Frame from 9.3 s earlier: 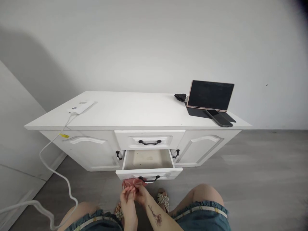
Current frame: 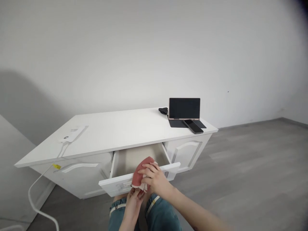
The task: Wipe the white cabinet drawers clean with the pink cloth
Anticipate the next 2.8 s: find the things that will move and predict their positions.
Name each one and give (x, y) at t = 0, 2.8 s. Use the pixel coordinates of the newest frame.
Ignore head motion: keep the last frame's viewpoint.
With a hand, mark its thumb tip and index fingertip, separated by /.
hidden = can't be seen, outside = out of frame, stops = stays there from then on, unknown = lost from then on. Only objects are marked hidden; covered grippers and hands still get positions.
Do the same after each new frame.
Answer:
pink cloth: (143, 173) (134, 185)

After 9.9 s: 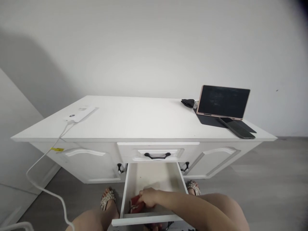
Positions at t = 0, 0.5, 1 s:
pink cloth: (137, 204) (133, 216) (156, 188)
white drawer with black handle: (154, 217) (156, 202) (154, 187)
left hand: (132, 191)/(134, 188) (154, 211)/(151, 208) (155, 197)/(152, 193)
right hand: (146, 206)/(137, 206) (141, 208)/(131, 210) (154, 198)/(153, 195)

